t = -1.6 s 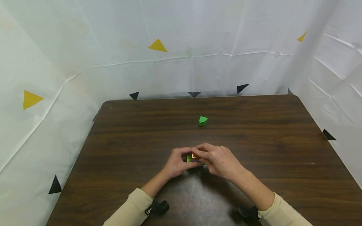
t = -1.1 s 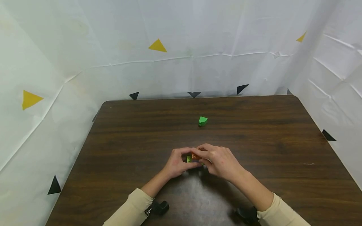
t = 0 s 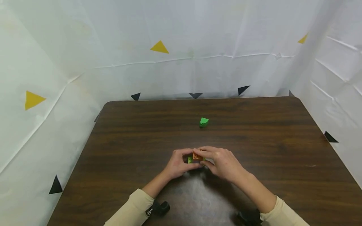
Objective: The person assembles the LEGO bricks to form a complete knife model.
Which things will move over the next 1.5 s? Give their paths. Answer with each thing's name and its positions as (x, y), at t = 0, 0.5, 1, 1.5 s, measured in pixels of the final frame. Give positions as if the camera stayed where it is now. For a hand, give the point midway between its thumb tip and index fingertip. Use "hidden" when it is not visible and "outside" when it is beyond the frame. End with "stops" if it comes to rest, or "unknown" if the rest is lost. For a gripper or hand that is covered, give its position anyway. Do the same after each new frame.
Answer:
right hand: (198, 155) (203, 142) (206, 128) (205, 126)

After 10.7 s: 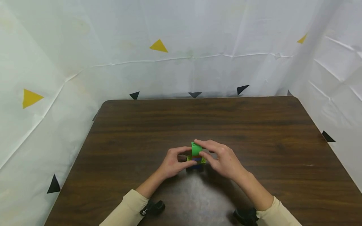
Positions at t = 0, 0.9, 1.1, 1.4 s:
green curved LEGO brick: (197, 149) (196, 143) (195, 141) (195, 137)
right hand: (198, 147) (198, 141) (198, 139) (197, 135)

